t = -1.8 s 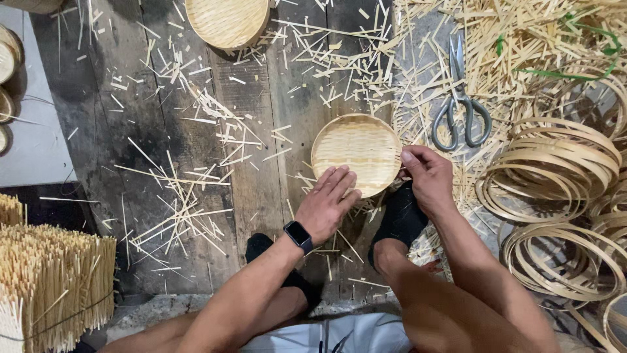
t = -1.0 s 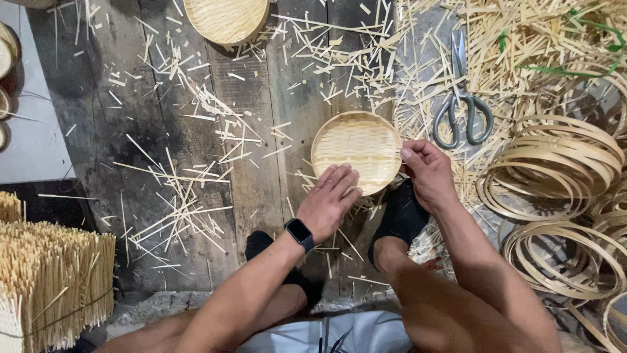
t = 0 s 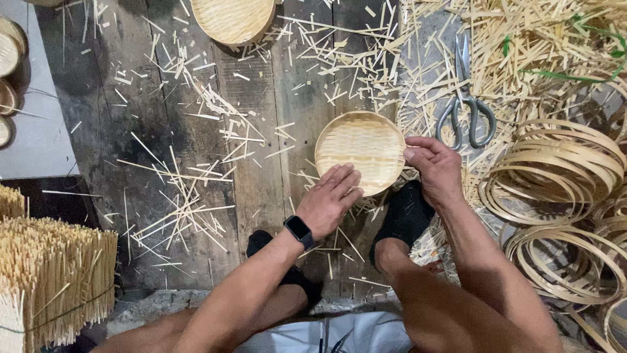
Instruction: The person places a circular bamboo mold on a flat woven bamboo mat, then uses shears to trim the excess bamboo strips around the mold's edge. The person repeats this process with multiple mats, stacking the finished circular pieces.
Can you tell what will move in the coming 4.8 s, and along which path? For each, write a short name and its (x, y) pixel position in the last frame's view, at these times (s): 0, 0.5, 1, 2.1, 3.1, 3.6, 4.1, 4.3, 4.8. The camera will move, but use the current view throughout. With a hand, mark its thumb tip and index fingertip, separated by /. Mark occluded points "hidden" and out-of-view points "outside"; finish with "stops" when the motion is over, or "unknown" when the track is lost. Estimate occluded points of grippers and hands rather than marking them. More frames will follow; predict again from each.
round woven bamboo tray: (360, 153) (361, 152) (361, 151) outside outside outside stops
short stack of round bamboo trays: (233, 16) (233, 16) (233, 16) (233, 16) outside outside stops
round wooden mold with block handle: hidden hidden hidden (346, 136) (346, 136) (346, 136) (346, 138) (325, 153) (294, 132)
metal shears: (463, 95) (463, 95) (463, 95) (463, 95) (463, 95) (463, 95) (463, 95) (463, 95) (454, 52)
large stack of woven bamboo mats: (54, 279) (54, 279) (54, 279) (54, 279) (54, 279) (54, 279) (43, 260) (35, 261) (35, 220)
dark green tie string: (64, 314) (64, 314) (64, 314) (64, 314) hidden hidden (52, 297) (22, 301) (11, 237)
left hand: (343, 204)/(360, 188) (344, 202)/(360, 187) (344, 205)/(359, 184) (218, 11)/outside (183, 8)/(187, 7) outside (30, 272)/(34, 281) (10, 272)/(19, 274) outside
right hand: (405, 152)/(407, 138) (409, 148)/(410, 138) (411, 149)/(415, 134) (443, 161)/(442, 148) outside (401, 51)/(414, 39) (412, 100)/(423, 103) (389, 113)/(393, 113) (434, 77)/(439, 79)

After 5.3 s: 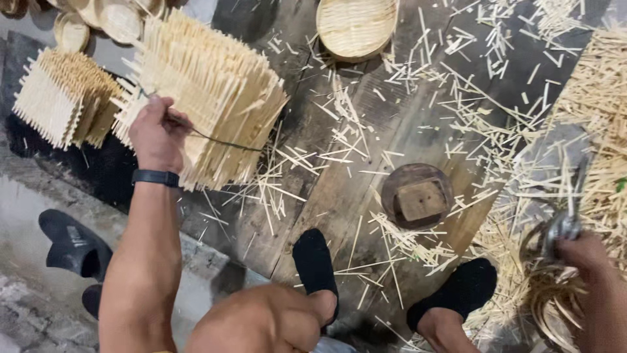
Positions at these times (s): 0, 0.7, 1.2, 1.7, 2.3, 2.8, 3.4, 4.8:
metal shears: (568, 218) (296, 166) (379, 188) (550, 233) (537, 221) (550, 212) stops
woven bamboo mat: hidden hidden hidden hidden (153, 85) (441, 169) (559, 193) (428, 195)
left hand: (156, 96)/(169, 102) (187, 95)/(201, 98) (101, 61)/(115, 68) (64, 85)/(25, 89) (167, 126)/(154, 102) (388, 208)/(403, 187) (417, 200)/(406, 177) (379, 193)/(376, 177)
right hand: (540, 241)/(549, 242) (315, 178)/(334, 169) (387, 207)/(402, 185) (523, 247)/(549, 234) (516, 242)/(525, 245) (541, 224)/(496, 213) (576, 237)/(583, 212) (459, 211)/(465, 202)

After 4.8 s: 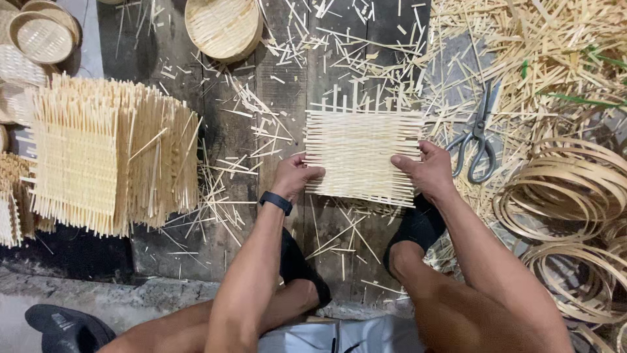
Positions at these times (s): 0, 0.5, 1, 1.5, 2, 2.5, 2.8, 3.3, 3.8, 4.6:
thin bamboo ring: hidden hidden hidden outside outside (557, 216) (521, 282) (460, 288) (385, 203) (359, 167)
left hand: (320, 170)/(315, 157) (353, 192)/(349, 192) (345, 192)/(342, 189) (372, 210)/(373, 210) (407, 223)/(405, 217) (467, 179)/(478, 170) (458, 185)/(468, 185) (375, 133)/(395, 195) (312, 128)/(330, 136) (322, 150)/(318, 146)
right hand: (393, 158)/(398, 148) (393, 155)/(400, 145) (387, 156)/(401, 142) (571, 315)/(591, 300) outside outside/(585, 199) (496, 222)/(513, 208) (420, 201)/(422, 196) (478, 144)/(451, 171) (395, 158)/(401, 152)

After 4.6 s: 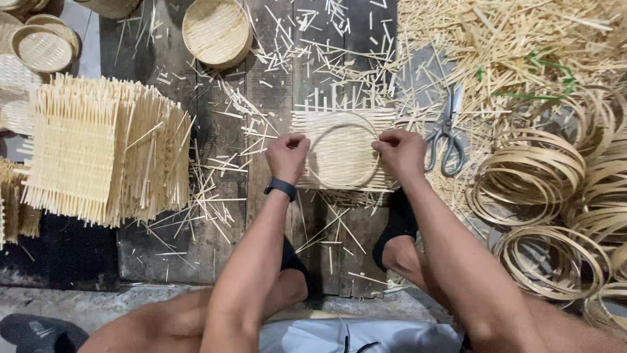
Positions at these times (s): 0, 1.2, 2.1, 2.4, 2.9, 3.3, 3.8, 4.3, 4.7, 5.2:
round wooden mold with block handle: hidden hidden hidden hidden (344, 181) (341, 144) (350, 136) (350, 144) (354, 145) (359, 147)
metal shears: (447, 129) (447, 129) (447, 129) (447, 129) (447, 129) (447, 129) (438, 139) (388, 163) (416, 160) (422, 163)
woven bamboo mat: (344, 149) (344, 149) (359, 130) (345, 148) (345, 148) (344, 155) (350, 141) (347, 148) (351, 149) (355, 153)
thin bamboo ring: (343, 150) (341, 152) (350, 134) (344, 140) (346, 145) hidden hidden hidden hidden hidden
left hand: (309, 140)/(305, 138) (307, 147)/(302, 144) (339, 110)/(343, 109) (338, 110)/(340, 111) (340, 115)/(336, 111) (331, 178)/(340, 166) (364, 150)/(344, 109) (358, 165)/(343, 130) (357, 168)/(348, 127) (360, 171)/(353, 130)
right hand: (375, 144)/(380, 139) (373, 146)/(378, 142) (329, 175)/(332, 143) (352, 116)/(348, 109) (387, 81)/(374, 82) (449, 161)/(450, 161) (427, 160)/(430, 156) (376, 178)/(381, 192) (404, 173)/(415, 179) (412, 178)/(428, 189)

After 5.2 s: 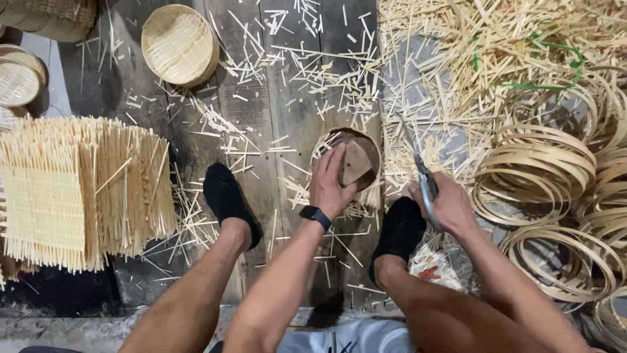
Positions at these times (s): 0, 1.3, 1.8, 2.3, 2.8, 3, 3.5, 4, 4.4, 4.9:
metal shears: (422, 172) (404, 151) (391, 147) (393, 147) (402, 149) (387, 144) (393, 149) (399, 147) (437, 123) (441, 123)
left hand: (355, 185)/(342, 143) (362, 191)/(336, 143) (344, 193)/(353, 143) (352, 185)/(335, 142) (358, 183)/(345, 143) (366, 182)/(360, 144) (355, 187)/(349, 141) (352, 183)/(352, 144) (333, 137)/(328, 136) (343, 134)/(338, 128)
right hand: (413, 189)/(432, 198) (418, 159)/(432, 153) (410, 160)/(430, 148) (419, 152)/(424, 147) (414, 159)/(430, 151) (398, 163)/(423, 143) (414, 158)/(427, 155) (420, 164)/(426, 157) (409, 149)/(416, 136) (384, 163)/(386, 163)

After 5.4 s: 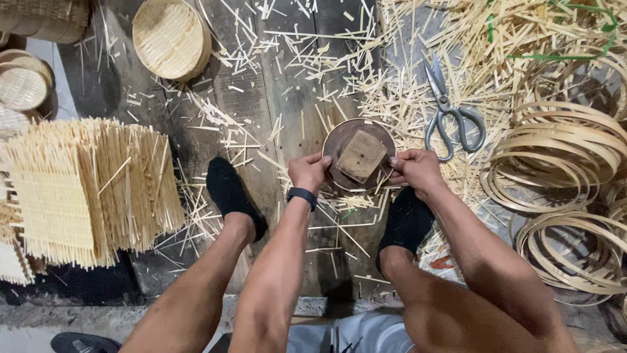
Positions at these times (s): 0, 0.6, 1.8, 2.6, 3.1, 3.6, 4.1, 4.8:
round wooden mold with block handle: (359, 155) (351, 146) (411, 154) (440, 170) (434, 165) (425, 167) (357, 136) (359, 147)
woven bamboo mat: hidden hidden (322, 145) (154, 34) (168, 33) (171, 35) (141, 47) (141, 47)
thin bamboo ring: (359, 155) (351, 147) (322, 145) (154, 34) (168, 33) (171, 35) (141, 47) (141, 47)
left hand: (327, 160)/(321, 155) (340, 168)/(339, 163) (342, 164)/(327, 157) (186, 86)/(191, 68) (202, 88)/(202, 70) (201, 87)/(201, 69) (135, 116)/(79, 86) outside
right hand: (392, 159)/(393, 164) (379, 166)/(381, 167) (421, 160)/(421, 148) (455, 178)/(454, 162) (446, 174)/(449, 155) (435, 176)/(438, 155) (381, 134)/(371, 132) (393, 159)/(395, 149)

